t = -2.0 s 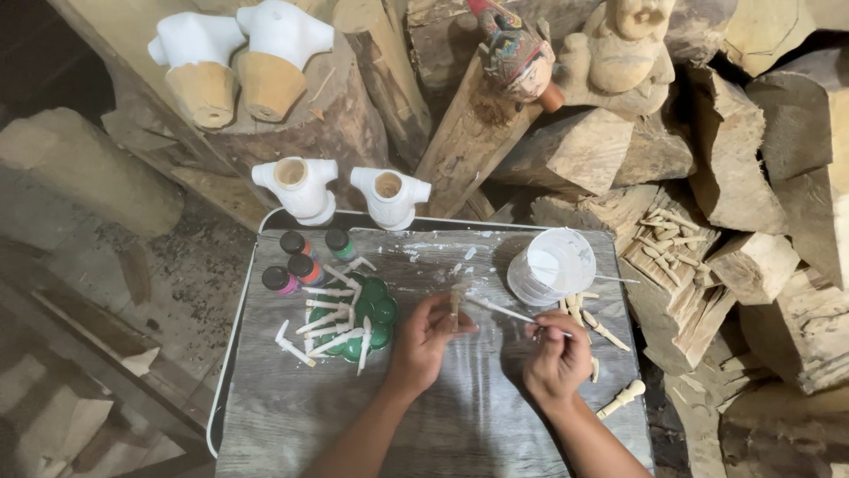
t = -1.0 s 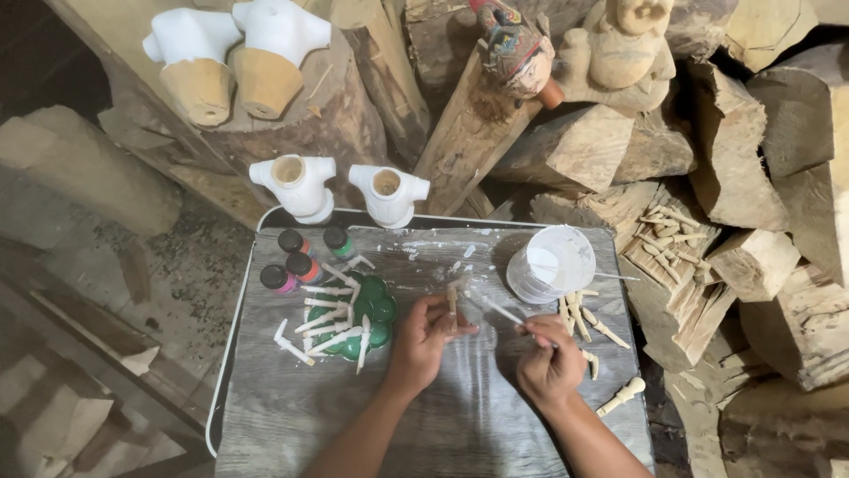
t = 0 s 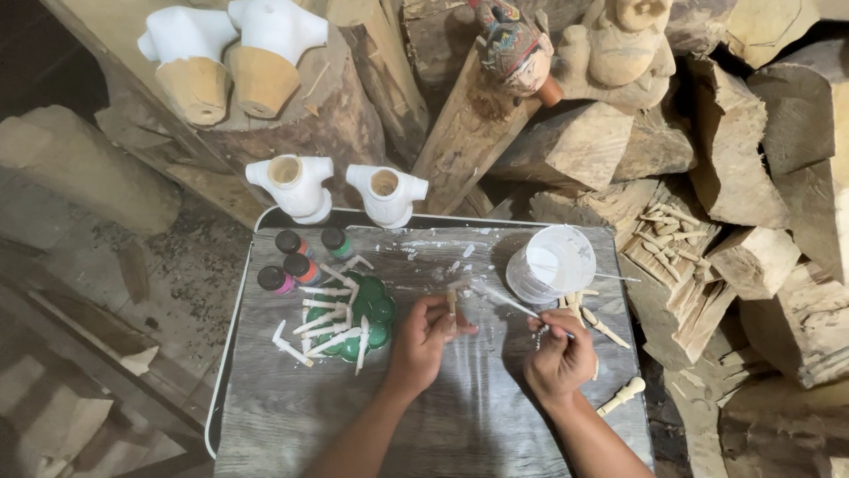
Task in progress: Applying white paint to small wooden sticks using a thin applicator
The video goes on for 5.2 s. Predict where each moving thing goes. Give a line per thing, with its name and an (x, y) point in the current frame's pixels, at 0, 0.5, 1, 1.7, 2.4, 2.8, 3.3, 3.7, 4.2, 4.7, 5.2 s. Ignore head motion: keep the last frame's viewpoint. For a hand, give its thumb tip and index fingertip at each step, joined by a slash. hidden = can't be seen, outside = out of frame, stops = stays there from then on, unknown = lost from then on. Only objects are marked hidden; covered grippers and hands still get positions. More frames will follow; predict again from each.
thin white paintbrush: (520, 308) (510, 311) (520, 314) (494, 322) (508, 320) (496, 322) (503, 316) (515, 310) (511, 315) stops
right hand: (558, 332)/(549, 324) (549, 338)/(538, 327) (557, 339)/(549, 330) (528, 349)/(518, 341) (540, 346)/(530, 339) (527, 352)/(518, 342) (532, 344)/(525, 332) (550, 337)/(542, 326) (539, 344)/(532, 334) (540, 350)/(530, 341) (547, 351)/(537, 339)

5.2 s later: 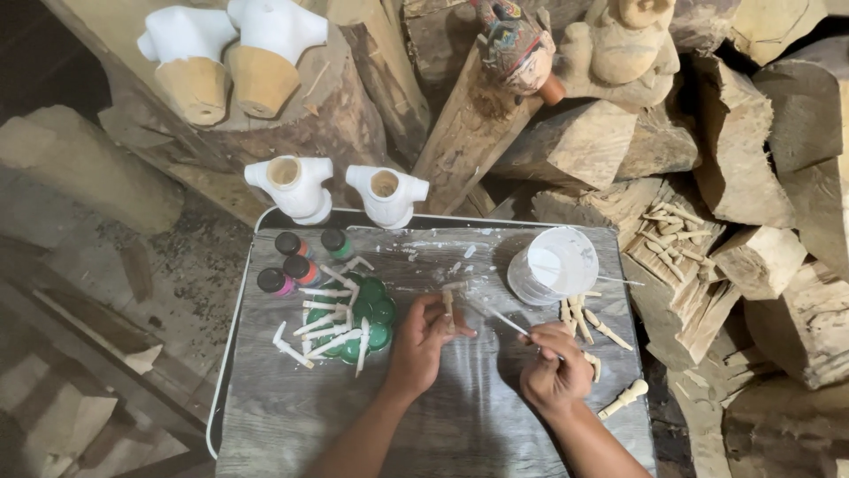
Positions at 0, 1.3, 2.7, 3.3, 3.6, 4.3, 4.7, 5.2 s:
thin white paintbrush: (512, 324) (498, 326) (593, 294) (597, 291) (596, 278) (520, 315) (499, 315) (492, 314)
right hand: (548, 354)/(538, 341) (531, 352)/(521, 347) (623, 314)/(617, 306) (628, 308)/(621, 301) (627, 301)/(624, 292) (554, 341)/(549, 329) (523, 329)/(516, 320) (513, 330)/(505, 320)

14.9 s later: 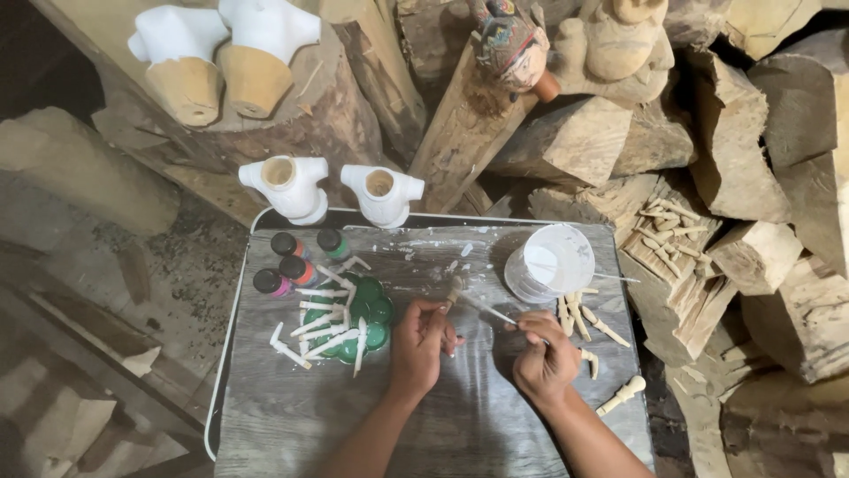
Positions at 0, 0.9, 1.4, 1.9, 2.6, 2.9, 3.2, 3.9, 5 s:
thin white paintbrush: (501, 316) (518, 301) (519, 299) (513, 313) (494, 323) (500, 321) (508, 316) (497, 320) (497, 316)
right hand: (530, 338)/(523, 331) (557, 311)/(547, 311) (558, 316)/(549, 313) (538, 341)/(532, 335) (516, 350)/(511, 342) (524, 345)/(519, 336) (532, 344)/(527, 334) (520, 345)/(515, 334) (524, 338)/(516, 331)

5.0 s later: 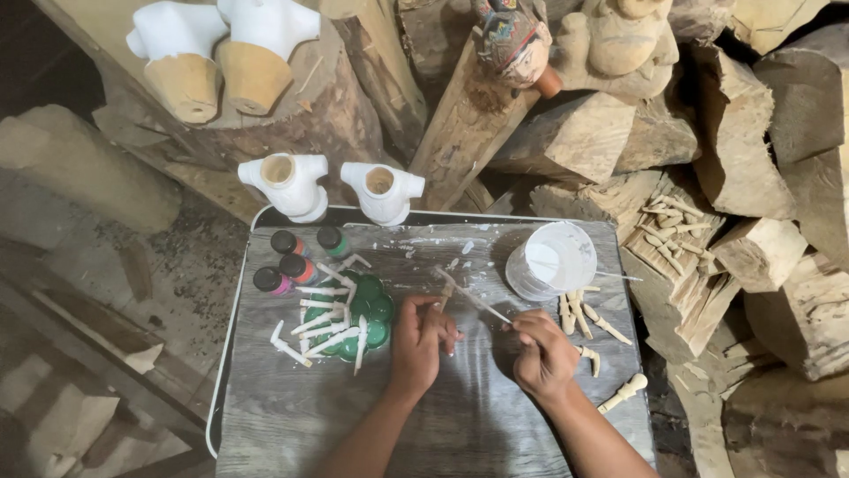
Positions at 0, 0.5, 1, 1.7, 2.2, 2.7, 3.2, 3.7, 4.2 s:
small bent wooden stick: (447, 288) (448, 292) (452, 300) (456, 303) (460, 303) (461, 305) (462, 305) (463, 298) (460, 295)
thin white paintbrush: (497, 315) (523, 312) (549, 313) (587, 274) (595, 275) (584, 277) (569, 275) (607, 272) (525, 308)
left hand: (435, 308)/(442, 305) (438, 310)/(446, 291) (437, 315)/(442, 304) (444, 318)/(445, 308) (446, 317)/(448, 309) (450, 317)/(450, 310) stops
right hand: (525, 336)/(516, 329) (565, 337)/(553, 331) (602, 347)/(588, 342) (618, 302)/(608, 293) (618, 296)/(603, 291) (600, 285)/(585, 281) (592, 289)/(580, 285) (684, 303)/(663, 299) (581, 319)/(569, 315)

